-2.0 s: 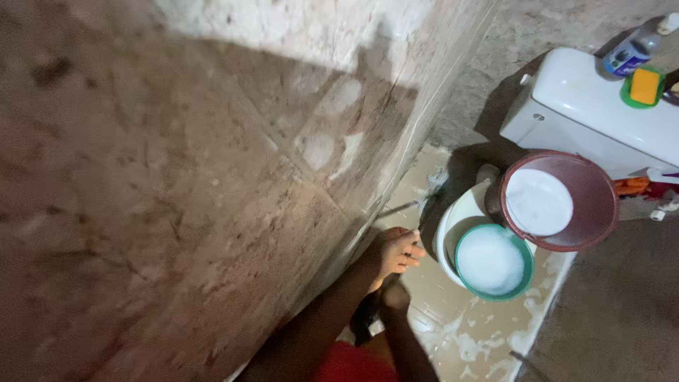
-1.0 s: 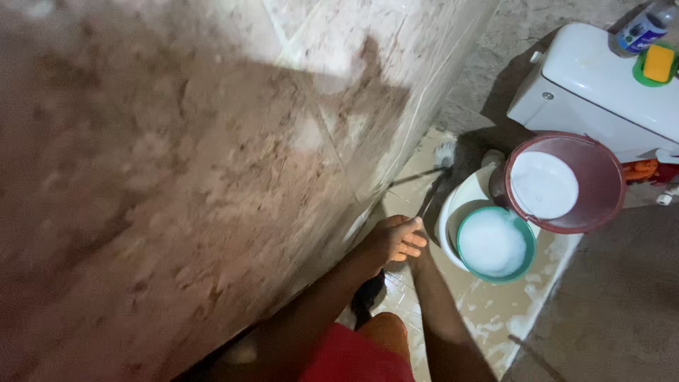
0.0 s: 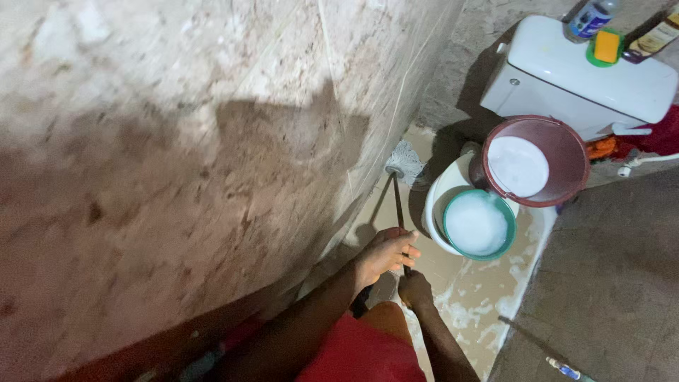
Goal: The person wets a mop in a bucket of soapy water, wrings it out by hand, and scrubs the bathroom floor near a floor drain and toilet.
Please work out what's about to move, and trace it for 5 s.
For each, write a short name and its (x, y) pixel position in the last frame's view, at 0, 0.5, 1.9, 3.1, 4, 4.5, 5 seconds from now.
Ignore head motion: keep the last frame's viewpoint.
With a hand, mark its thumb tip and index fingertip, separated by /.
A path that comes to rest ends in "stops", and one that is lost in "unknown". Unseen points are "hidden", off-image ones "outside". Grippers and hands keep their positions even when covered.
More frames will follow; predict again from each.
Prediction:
string mop with dark handle: (399, 207) (403, 256) outside outside outside outside outside
left hand: (414, 234)/(414, 242) (416, 296)/(413, 301) outside outside outside outside outside
right hand: (403, 278)/(406, 285) (404, 353)/(410, 351) outside outside outside outside outside

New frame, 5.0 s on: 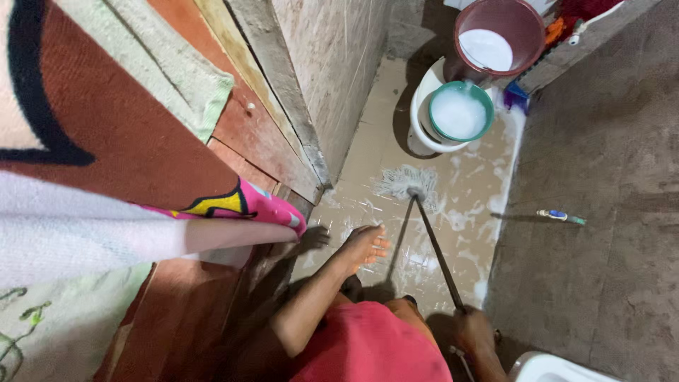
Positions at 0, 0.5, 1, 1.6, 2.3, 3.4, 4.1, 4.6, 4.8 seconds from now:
string mop with dark handle: (431, 235) (411, 207) (398, 223) (410, 251) (398, 272) (366, 239) (375, 235) (384, 259) (382, 261)
left hand: (380, 227)/(384, 235) (378, 236)/(382, 244) (400, 241)/(402, 247) (408, 266)/(411, 270) (396, 266)/(402, 268) (356, 266)/(362, 267) (384, 271)/(388, 269) stops
right hand: (456, 308)/(457, 310) (416, 282)/(424, 277) (425, 306)/(426, 306) (458, 328)/(457, 320) (475, 337)/(474, 322) (424, 312)/(427, 304) (421, 288)/(420, 291) (470, 317)/(462, 325) (441, 287)/(440, 297)

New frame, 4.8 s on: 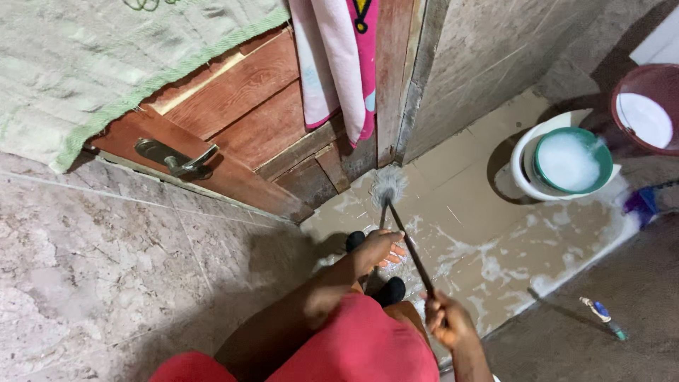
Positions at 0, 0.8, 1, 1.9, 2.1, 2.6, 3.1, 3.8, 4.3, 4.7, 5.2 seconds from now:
string mop with dark handle: (404, 236) (410, 218) (412, 229) (411, 221) (406, 218) (400, 215) (413, 221) (405, 234) (406, 243) (387, 221) (411, 253)
right hand: (437, 294)/(430, 300) (421, 289)/(411, 292) (432, 311)/(422, 311) (416, 278)/(415, 291) (411, 270)/(413, 285) (405, 289)/(405, 298) (420, 284)/(421, 295) (448, 312)/(443, 299) (452, 333)/(448, 313) (428, 304)/(426, 293) (453, 346)/(456, 335)

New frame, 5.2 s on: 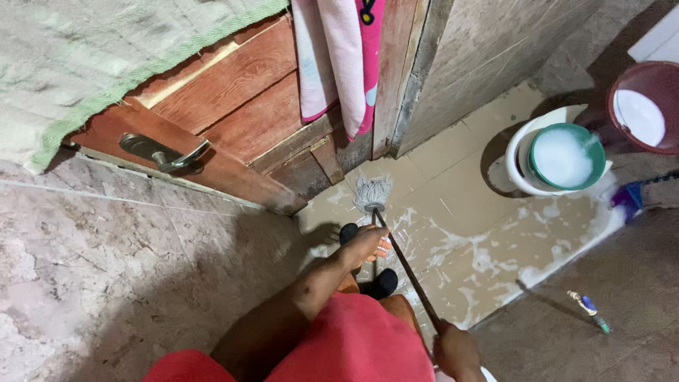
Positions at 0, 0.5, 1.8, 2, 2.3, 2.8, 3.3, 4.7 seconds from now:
string mop with dark handle: (396, 246) (363, 225) (392, 221) (391, 219) (379, 213) (419, 252) (396, 250) (402, 233)
left hand: (386, 229)/(387, 233) (390, 239)/(389, 243) (390, 258)/(390, 239) (394, 273)/(407, 244) (389, 264)/(397, 257) (417, 322)/(422, 320) (397, 320)/(400, 314) (390, 308)/(391, 298)
right hand: (437, 337)/(439, 326) (414, 300)/(412, 293) (419, 304)/(425, 294) (410, 283)/(416, 278) (383, 282)/(390, 284) (410, 320)/(416, 333) (398, 293)/(417, 302) (381, 311)/(390, 313)

